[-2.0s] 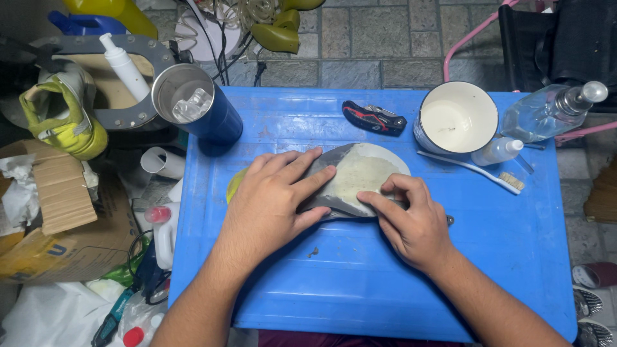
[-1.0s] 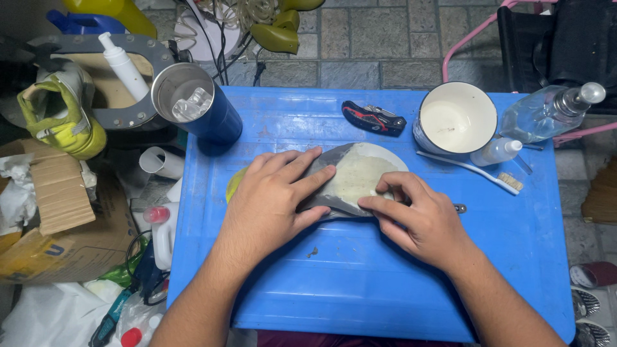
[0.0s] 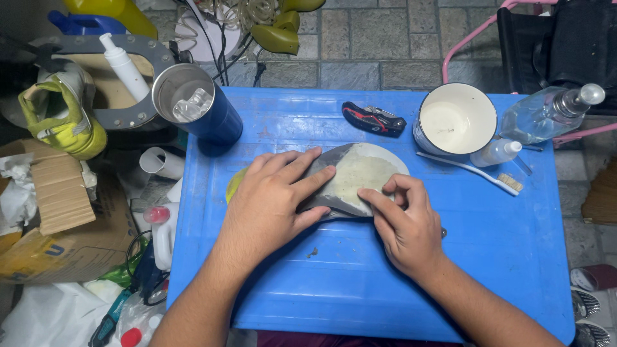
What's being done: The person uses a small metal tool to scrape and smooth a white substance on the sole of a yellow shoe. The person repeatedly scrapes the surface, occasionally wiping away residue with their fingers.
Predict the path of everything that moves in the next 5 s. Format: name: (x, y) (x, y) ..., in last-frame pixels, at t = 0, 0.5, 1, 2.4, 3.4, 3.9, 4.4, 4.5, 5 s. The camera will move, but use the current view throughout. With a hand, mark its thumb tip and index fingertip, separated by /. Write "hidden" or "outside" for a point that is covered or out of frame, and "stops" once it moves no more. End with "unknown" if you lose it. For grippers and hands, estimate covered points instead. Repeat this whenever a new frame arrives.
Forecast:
small metal scraping tool: (407, 209) (413, 204) (408, 204) (426, 193) (433, 219) (429, 196) stops
left hand: (325, 215)/(331, 168) (325, 215)/(330, 168) (324, 212)/(330, 165) (359, 212)/(354, 200) (357, 201)/(350, 174) (359, 194)/(351, 177) (348, 174)/(341, 169) (338, 175)/(328, 170) (335, 209)/(322, 147)
right hand: (374, 214)/(363, 193) (380, 220)/(365, 197) (378, 219)/(361, 199) (416, 188)/(423, 180) (422, 198)/(437, 175) (424, 195)/(435, 180) (417, 199)/(431, 181) (417, 198)/(430, 181) (420, 196)/(420, 180)

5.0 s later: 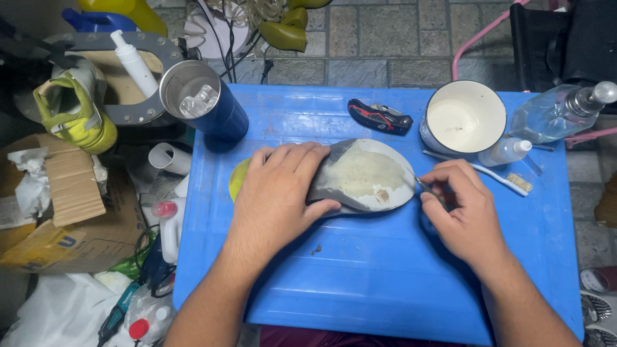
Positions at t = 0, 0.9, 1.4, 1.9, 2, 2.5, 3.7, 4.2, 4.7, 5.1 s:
small metal scraping tool: (436, 197) (418, 211) (415, 210) (410, 208) (408, 207) (418, 207) (407, 209) (415, 207) (412, 207) (406, 211)
left hand: (337, 207)/(323, 144) (335, 222)/(328, 157) (335, 220)/(328, 156) stops
right hand: (423, 195)/(424, 179) (381, 221)/(377, 206) (378, 220)/(371, 203) (375, 221)/(361, 200) (375, 220)/(362, 199) (380, 221)/(367, 204) (375, 218)/(363, 198) (381, 217)/(372, 196) (378, 221)/(361, 202) (372, 212)/(364, 197)

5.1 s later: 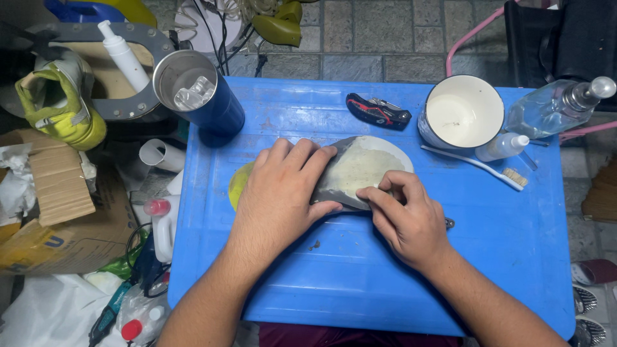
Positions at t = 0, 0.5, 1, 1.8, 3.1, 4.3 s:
right hand: (372, 208)/(365, 192) (374, 206)/(369, 189) (374, 212)/(377, 200) (371, 215)/(360, 194) (368, 216)/(358, 197) (368, 216)/(370, 205)

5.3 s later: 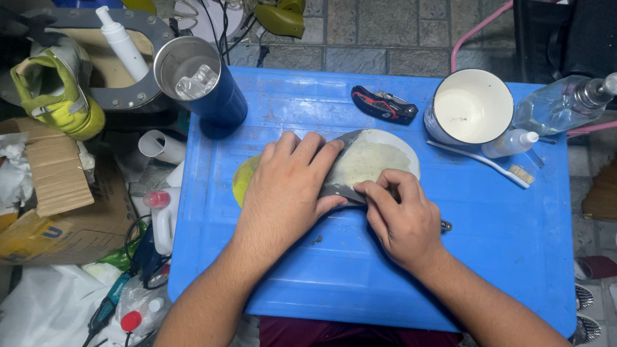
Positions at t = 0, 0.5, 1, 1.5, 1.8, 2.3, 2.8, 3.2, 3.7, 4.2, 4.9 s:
small metal scraping tool: (405, 206) (410, 205) (412, 206) (406, 208) (404, 208) (406, 208) (420, 205) (418, 203) (418, 203) (414, 203) (420, 199)
right hand: (370, 203)/(362, 185) (372, 204)/(366, 182) (369, 206)/(363, 189) (366, 207)/(360, 185) (366, 203)/(360, 183) (366, 201)/(362, 183) (378, 208)/(374, 189) (378, 206)/(375, 190) (376, 204)/(370, 188) (372, 206)/(367, 185) (380, 204)/(375, 186)

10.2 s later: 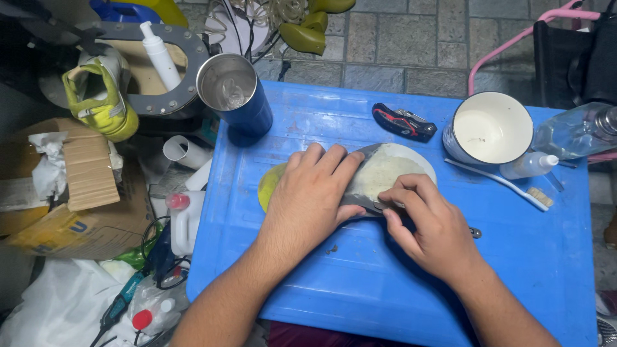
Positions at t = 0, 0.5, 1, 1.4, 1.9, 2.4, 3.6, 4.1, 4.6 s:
small metal scraping tool: (429, 217) (426, 218) (421, 221) (432, 217) (429, 215) (423, 215) (455, 205) (434, 208) (427, 212)
left hand: (362, 218)/(359, 154) (362, 217)/(361, 152) (364, 217)/(362, 153) (364, 218)/(363, 153) (364, 216)/(364, 151) (365, 215)/(364, 151) (384, 195)/(384, 175) (384, 186)/(377, 179) (387, 187)/(377, 183)
right hand: (387, 217)/(386, 197) (384, 213)/(379, 198) (383, 208)/(381, 193) (389, 215)/(387, 196) (385, 211)/(380, 195) (384, 207)/(379, 190) (434, 199)/(442, 189) (420, 216)/(418, 198) (410, 216)/(407, 197)

